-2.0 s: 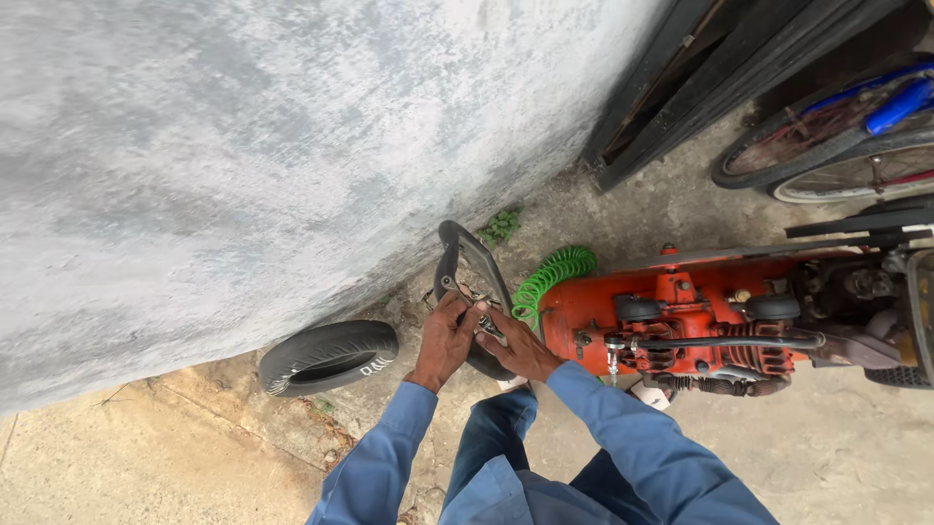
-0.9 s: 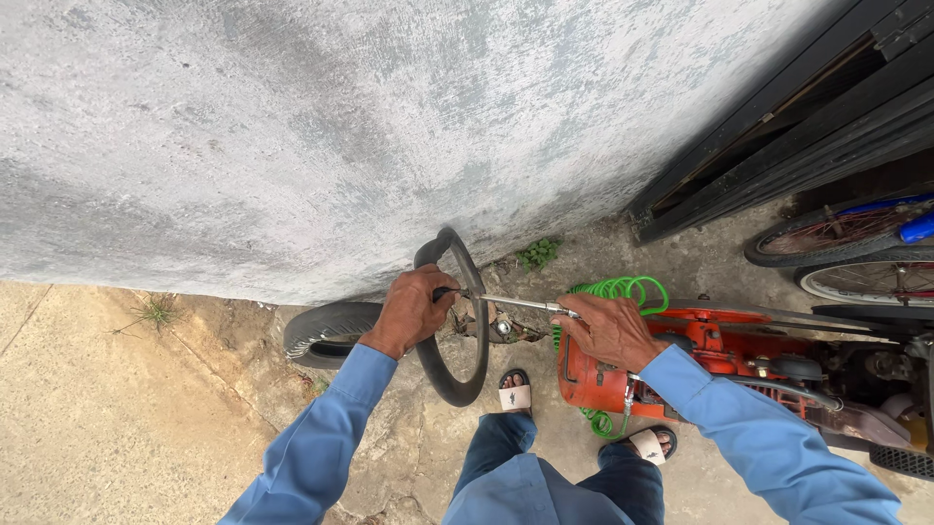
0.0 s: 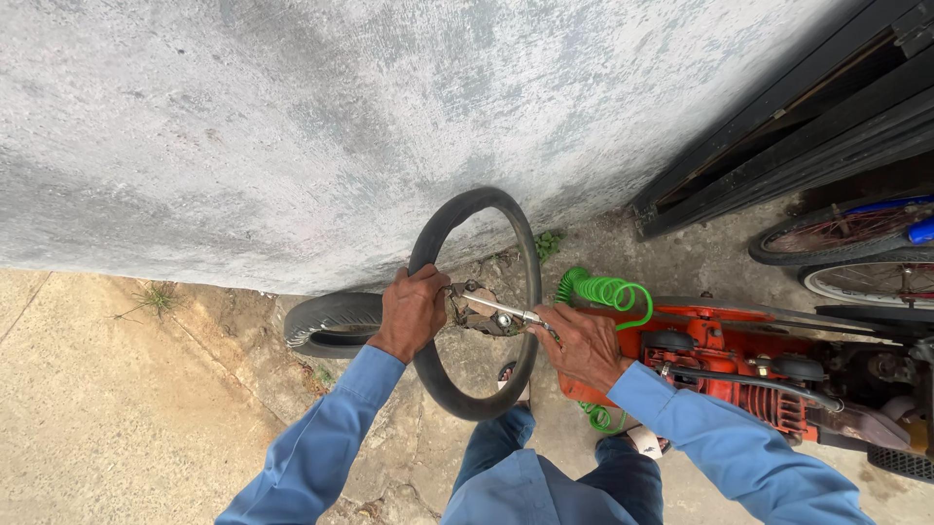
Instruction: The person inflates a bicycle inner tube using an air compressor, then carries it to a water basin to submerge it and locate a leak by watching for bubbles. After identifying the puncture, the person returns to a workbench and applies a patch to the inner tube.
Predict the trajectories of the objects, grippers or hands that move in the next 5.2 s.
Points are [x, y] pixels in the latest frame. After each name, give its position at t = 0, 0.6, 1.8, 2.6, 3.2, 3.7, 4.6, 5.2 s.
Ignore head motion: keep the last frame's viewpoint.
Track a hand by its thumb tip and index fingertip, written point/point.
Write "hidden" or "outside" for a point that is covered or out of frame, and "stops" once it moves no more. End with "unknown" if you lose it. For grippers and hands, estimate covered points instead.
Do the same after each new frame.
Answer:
black rubber inner tube: [474, 303] [459, 300] [502, 308] [570, 301] [569, 294] [566, 280] [702, 268] [905, 375]
green coiled air hose with metal nozzle: [606, 295] [597, 282] [640, 344] [620, 351] stops
left hand: [439, 292]/[445, 285] [412, 303]/[442, 282] [485, 308]/[475, 285] [549, 304]/[545, 277] [540, 269]/[536, 257] [499, 232]/[504, 225] [595, 254]/[615, 234] [703, 300]/[689, 284]
right hand: [535, 331]/[539, 311] [586, 305]/[587, 303] [810, 380]/[805, 376] [764, 448]/[770, 445] [632, 378]/[631, 384] [620, 386]/[625, 395] [769, 393]/[758, 382] outside

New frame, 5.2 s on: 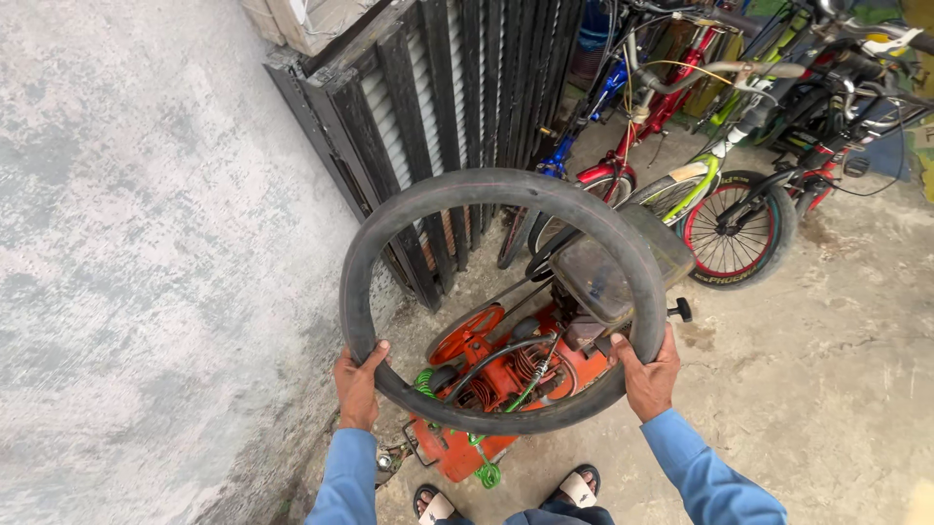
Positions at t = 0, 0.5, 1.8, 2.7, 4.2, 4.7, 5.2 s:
black rubber inner tube: [502, 300] [628, 286] [921, 250] outside outside outside outside
left hand: [387, 346]/[376, 342] [474, 300]/[461, 291] [685, 234]/[677, 235] [910, 277]/[901, 274] outside outside outside
right hand: [617, 337]/[633, 328] [752, 334]/[781, 328] outside outside outside outside outside

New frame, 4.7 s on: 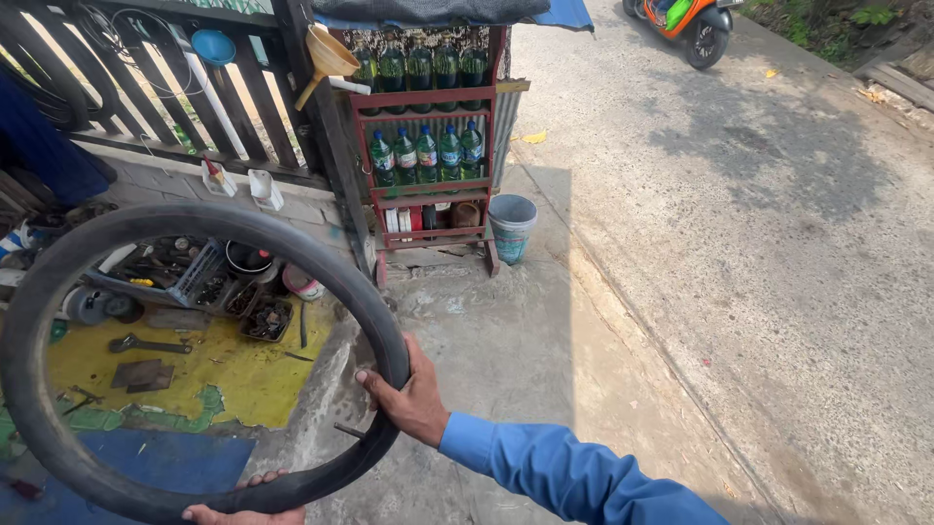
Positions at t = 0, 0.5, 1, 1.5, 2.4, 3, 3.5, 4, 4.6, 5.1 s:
black rubber inner tube: [204, 362] [83, 301] outside outside outside outside outside outside outside outside
left hand: outside/[219, 500] [74, 480]/[134, 452] outside/[26, 430] outside outside outside outside outside outside outside
right hand: [361, 376]/[377, 345] [190, 392]/[204, 381] [11, 396]/[21, 390] outside outside outside outside outside outside outside

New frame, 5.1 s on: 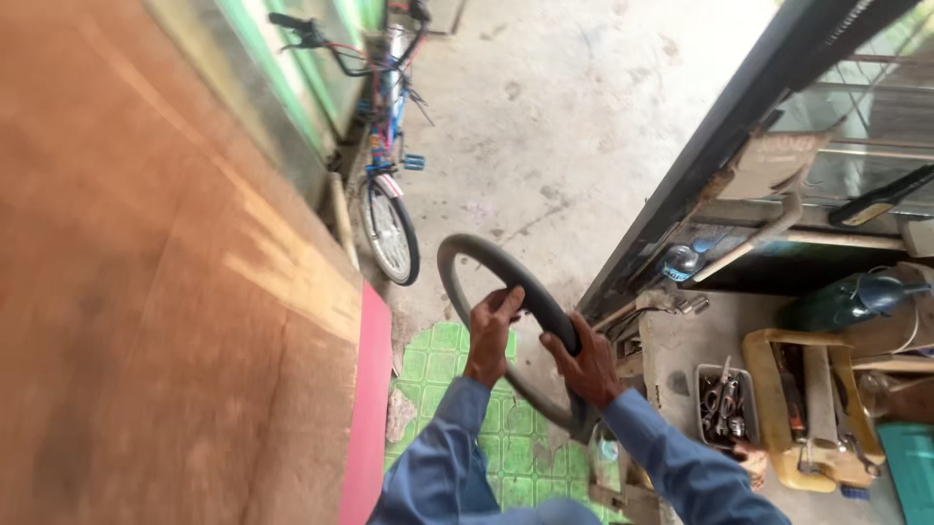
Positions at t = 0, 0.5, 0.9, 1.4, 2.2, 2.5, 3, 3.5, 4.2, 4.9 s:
black rubber inner tube: [515, 335] [503, 135] [540, 4] outside outside outside outside outside outside outside
left hand: [520, 288]/[526, 289] [499, 127]/[512, 131] [557, 47]/[571, 63] outside outside outside outside outside outside outside
right hand: [544, 328]/[555, 319] [543, 133]/[546, 143] outside outside outside outside outside outside outside outside

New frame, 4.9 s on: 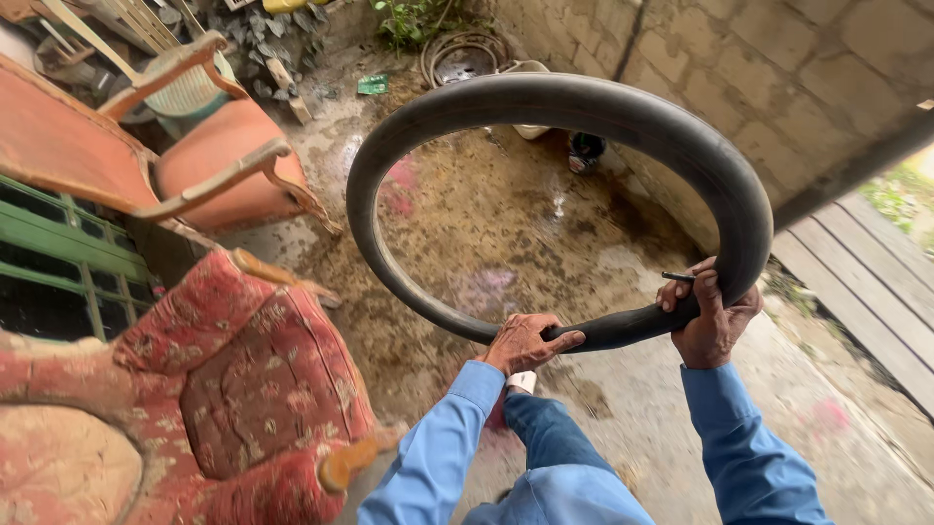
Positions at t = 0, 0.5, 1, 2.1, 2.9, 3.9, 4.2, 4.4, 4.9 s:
black rubber inner tube: [559, 213] [507, 57] outside outside [535, 65] [530, 89] [551, 72] stops
left hand: [580, 341]/[558, 337] [521, 168]/[509, 181] [434, 60]/[429, 59] outside [490, 47]/[486, 47] [502, 100]/[508, 97] [502, 102]/[506, 101] stops
right hand: [709, 276]/[698, 273] [610, 68]/[607, 76] outside outside [554, 94]/[561, 102] [550, 109]/[555, 117] [550, 104]/[554, 110] [551, 106]/[555, 113] [551, 110]/[556, 118]

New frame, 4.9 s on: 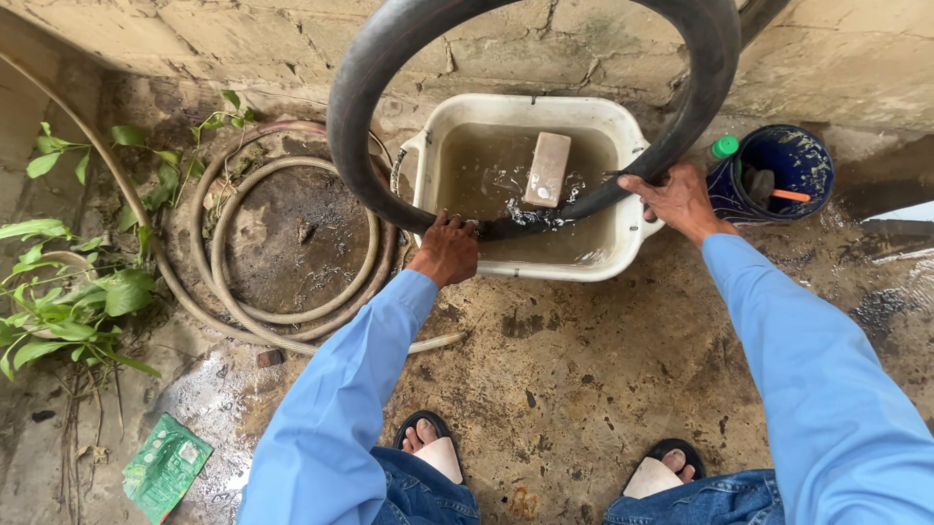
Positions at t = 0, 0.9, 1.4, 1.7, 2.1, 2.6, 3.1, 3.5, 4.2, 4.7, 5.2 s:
black rubber inner tube: [533, 95] [525, 92] [517, 91] [515, 91] [513, 92] [513, 91] [509, 95] [500, 88] [505, 91] [527, 83] [499, 88]
left hand: [471, 251]/[469, 240] [476, 250]/[465, 243] [475, 251]/[469, 241] [473, 250]/[469, 238] [473, 250]/[466, 241] [474, 250]/[468, 238] [482, 249]/[491, 227] [473, 243]/[481, 235] [468, 210]/[465, 210] [393, 116]/[369, 118] [340, 101]/[332, 103]
right hand: [622, 184]/[635, 187] [620, 183]/[633, 184] [620, 182]/[630, 181] [619, 181]/[631, 179] [620, 182]/[632, 182] [619, 181]/[631, 183] [619, 183]/[632, 182] [620, 182]/[632, 177] [622, 181]/[635, 177] [623, 180]/[637, 182] [667, 143]/[692, 110]

